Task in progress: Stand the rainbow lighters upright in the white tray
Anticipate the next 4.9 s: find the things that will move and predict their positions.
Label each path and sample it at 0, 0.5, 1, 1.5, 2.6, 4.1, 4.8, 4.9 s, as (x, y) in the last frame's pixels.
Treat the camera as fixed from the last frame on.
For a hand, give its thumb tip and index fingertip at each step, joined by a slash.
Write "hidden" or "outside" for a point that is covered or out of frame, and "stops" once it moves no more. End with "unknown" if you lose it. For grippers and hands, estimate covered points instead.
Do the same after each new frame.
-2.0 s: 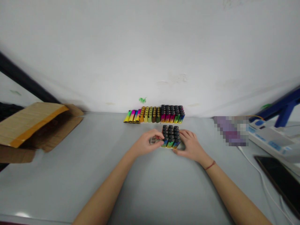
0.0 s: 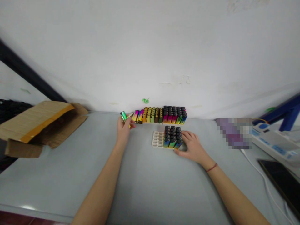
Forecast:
green rainbow lighter: (125, 117) (143, 123) (142, 127) (136, 126) (146, 127) (161, 131) stops
left hand: (131, 117)/(127, 116) (147, 118)/(148, 121) (140, 118)/(143, 129) (133, 120)/(137, 127) (144, 118)/(149, 126) (159, 131)/(163, 127) (123, 122)/(125, 116) (126, 122)/(126, 116)

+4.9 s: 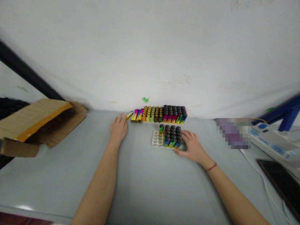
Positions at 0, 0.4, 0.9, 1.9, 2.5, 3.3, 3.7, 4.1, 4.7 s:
silver and yellow lighter: (129, 116) (127, 127) (129, 129) (145, 124) (143, 128) (144, 128) (145, 128) (151, 126) (159, 131)
left hand: (125, 122)/(126, 116) (126, 121)/(123, 125) (132, 130)/(129, 129) (150, 119)/(150, 123) (142, 120)/(144, 131) (144, 121)/(145, 131) (140, 117)/(147, 130) (154, 125)/(154, 125) (159, 132)/(158, 123)

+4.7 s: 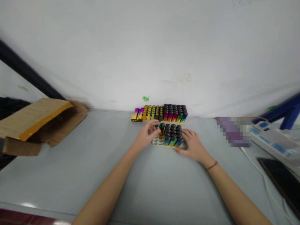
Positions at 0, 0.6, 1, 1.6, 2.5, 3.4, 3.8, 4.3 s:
pink rainbow lighter: (135, 114) (135, 114) (135, 114) (134, 114) (145, 129) (144, 128) stops
left hand: (159, 130)/(158, 122) (153, 127)/(156, 121) (135, 118)/(136, 113) (129, 114)/(130, 112) (139, 128)/(143, 128) (140, 115)/(147, 126) (142, 119)/(145, 130) (142, 122)/(143, 129)

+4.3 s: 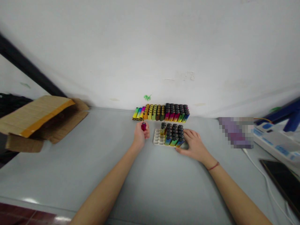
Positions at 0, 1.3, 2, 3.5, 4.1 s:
pink rainbow lighter: (143, 127) (150, 127) (160, 131) (163, 133) (163, 133)
left hand: (144, 120)/(145, 128) (153, 121)/(150, 121) (162, 133)/(162, 128) (137, 113)/(136, 117) (140, 111)/(142, 112)

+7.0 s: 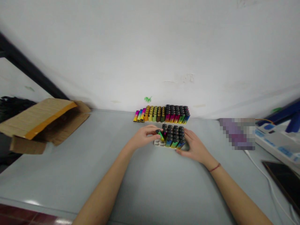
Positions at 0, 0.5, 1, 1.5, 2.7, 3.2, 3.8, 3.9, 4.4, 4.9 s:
pink rainbow lighter: (136, 116) (136, 116) (136, 116) (136, 116) (128, 117) (144, 128) (143, 128) (142, 128) (141, 127) (151, 129)
left hand: (161, 136)/(162, 131) (162, 139)/(160, 135) (164, 142)/(162, 137) (133, 121)/(135, 115) (131, 119)/(128, 116) (140, 118)/(146, 128) (141, 120)/(145, 130) (140, 120)/(145, 130) (138, 119)/(143, 128) (153, 132)/(152, 129)

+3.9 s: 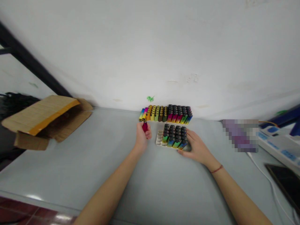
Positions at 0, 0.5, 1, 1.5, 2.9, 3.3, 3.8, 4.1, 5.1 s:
pink rainbow lighter: (145, 127) (143, 126) (153, 128) (161, 140) (165, 140) stops
blue rainbow lighter: (142, 114) (142, 114) (142, 114) (142, 114) (142, 114) (142, 114) (142, 114) (142, 114) (134, 112)
left hand: (143, 119)/(147, 129) (140, 118)/(145, 128) (156, 132)/(155, 129) (163, 143)/(162, 139) (164, 138)/(162, 139) (163, 134)/(159, 139) (135, 116)/(135, 111) (139, 117)/(139, 114) (137, 115)/(136, 115)

